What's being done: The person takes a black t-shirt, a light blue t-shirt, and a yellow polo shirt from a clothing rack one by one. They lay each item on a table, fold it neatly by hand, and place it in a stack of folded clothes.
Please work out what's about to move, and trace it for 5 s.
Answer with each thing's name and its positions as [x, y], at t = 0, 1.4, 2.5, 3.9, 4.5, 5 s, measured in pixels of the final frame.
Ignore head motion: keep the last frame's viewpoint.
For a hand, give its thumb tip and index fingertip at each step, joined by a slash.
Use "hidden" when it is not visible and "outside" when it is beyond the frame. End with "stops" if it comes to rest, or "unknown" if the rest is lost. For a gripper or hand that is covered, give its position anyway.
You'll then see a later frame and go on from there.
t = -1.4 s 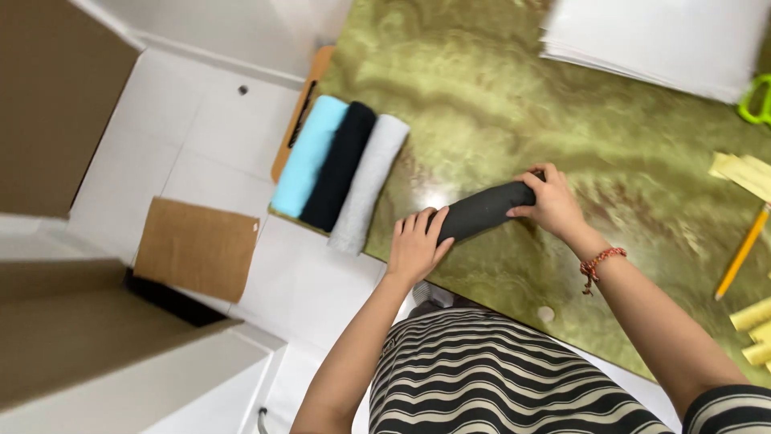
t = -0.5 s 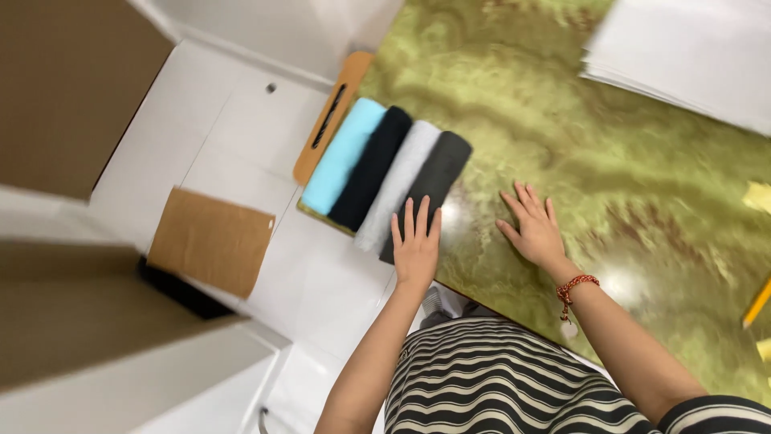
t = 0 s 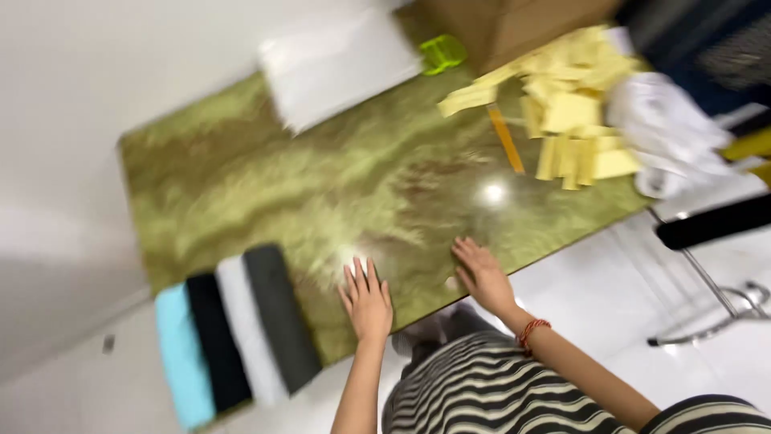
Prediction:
left hand: [385, 284]/[370, 260] outside unknown
right hand: [456, 269]/[450, 247] outside unknown

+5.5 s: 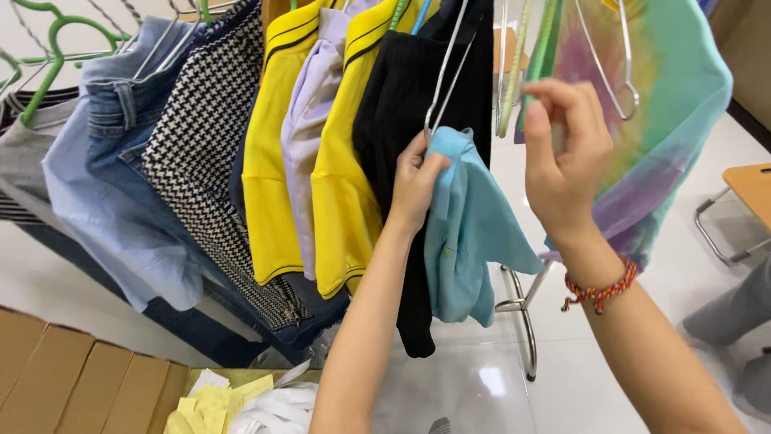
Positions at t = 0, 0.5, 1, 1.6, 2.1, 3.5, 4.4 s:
light blue polo shirt: [467, 227] [458, 305] outside outside outside outside outside
left hand: [446, 159]/[426, 165] [417, 264]/[402, 281] outside outside outside outside outside
right hand: [538, 100]/[526, 93] [441, 265]/[439, 249] [395, 419]/[382, 423] outside outside outside outside

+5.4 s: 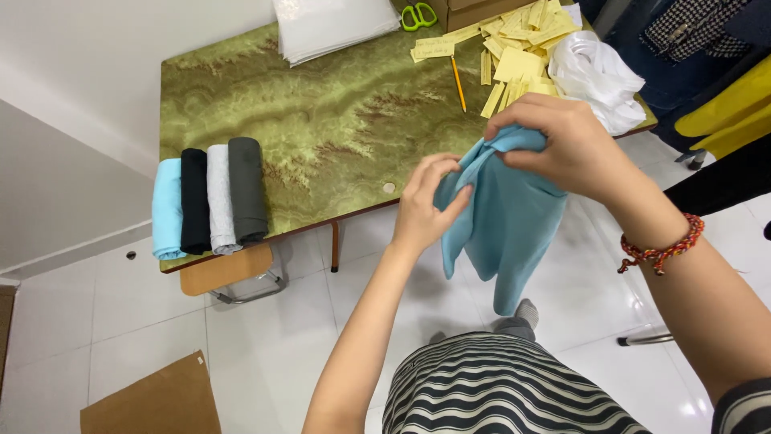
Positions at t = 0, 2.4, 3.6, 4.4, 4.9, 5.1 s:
light blue polo shirt: [506, 217] [360, 105] [367, 127] [365, 126] [377, 135] [381, 139]
left hand: [468, 185]/[460, 168] [229, 144]/[249, 132] [310, 134]/[296, 130] [305, 139]/[295, 108] [353, 128]/[356, 128] [337, 118]/[334, 117]
right hand: [501, 155]/[484, 133] outside [380, 82]/[376, 67] [336, 152]/[328, 142] [385, 121]/[394, 107] [392, 127]/[395, 114]

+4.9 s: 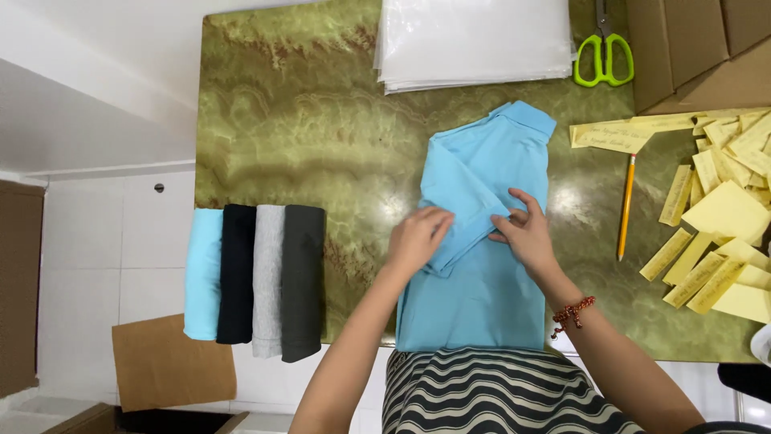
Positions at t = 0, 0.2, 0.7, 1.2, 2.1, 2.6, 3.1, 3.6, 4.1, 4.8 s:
light blue polo shirt: [479, 235] [482, 234] [481, 235] [478, 247] [479, 253] [477, 261] [477, 264] [476, 267] [476, 280] [472, 284]
left hand: [452, 221]/[454, 216] [430, 185]/[425, 175] [440, 162]/[439, 141] [429, 168]/[432, 162] [446, 181]/[449, 160] [439, 193]/[445, 193] [444, 208]/[437, 201] [442, 212]/[448, 190] [435, 237]/[443, 215] [425, 242]/[433, 217]
right hand: [496, 216]/[513, 191] [501, 222]/[510, 199] [527, 138]/[550, 135] [530, 157]/[531, 165] [519, 192]/[529, 147] [530, 199]/[516, 187] [526, 214]/[528, 206] [520, 224]/[524, 185] [533, 235]/[520, 210] [513, 261]/[511, 225]

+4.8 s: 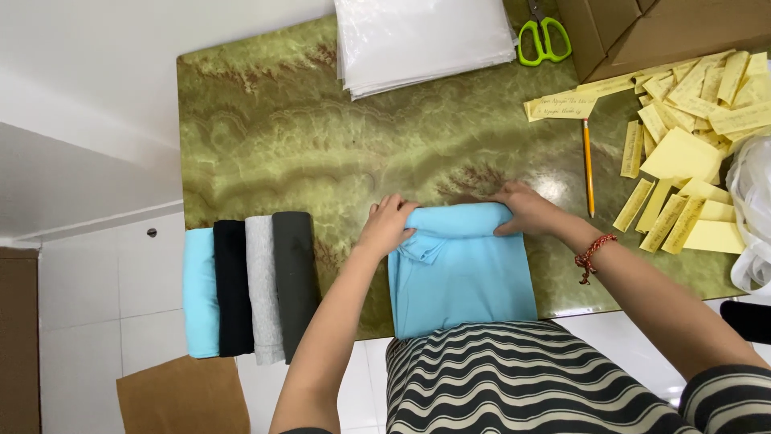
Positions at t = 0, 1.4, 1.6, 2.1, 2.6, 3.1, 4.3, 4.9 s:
light blue polo shirt: [461, 263] [455, 271] [455, 256] [456, 259] [455, 252] [456, 255] [451, 248] [447, 245]
left hand: [411, 231]/[415, 206] [416, 252]/[407, 222] [408, 230]/[405, 202] [411, 233]/[405, 201] [394, 211]/[391, 187] [400, 224]/[399, 195] [411, 231]/[403, 194] [421, 235]/[403, 205]
right hand: [495, 234]/[489, 201] [484, 249]/[484, 221] [485, 220]/[486, 192] [478, 220]/[478, 185] [482, 197]/[471, 170] [473, 206]/[474, 180] [476, 200]/[478, 194] [461, 228]/[458, 190]

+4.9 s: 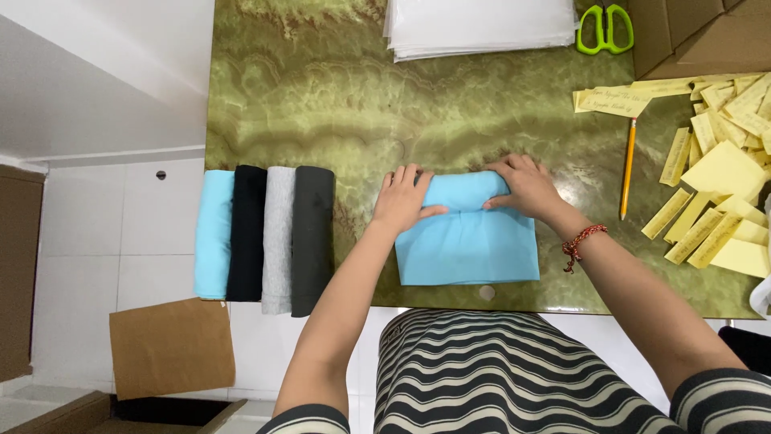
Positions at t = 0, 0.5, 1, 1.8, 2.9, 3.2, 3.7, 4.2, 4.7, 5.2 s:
light blue polo shirt: [466, 223] [468, 228] [452, 208] [462, 211] [216, 216] [211, 219] [205, 222] [205, 229] stops
left hand: [443, 209]/[429, 176] [424, 225]/[429, 192] [432, 212]/[417, 185] [433, 246]/[416, 209] [227, 271]/[198, 258] [229, 270]/[200, 261] [223, 256]/[203, 250] [320, 228]/[306, 209] [415, 270]/[403, 239] [424, 286]/[414, 257]
right hand: [484, 208]/[486, 169] [483, 216]/[489, 183] [480, 196]/[470, 165] [488, 228]/[493, 191] [246, 171]/[246, 143] [244, 169]/[245, 143] [242, 169]/[245, 139] [396, 195]/[406, 171] [453, 270]/[458, 240] [504, 292]/[511, 265]

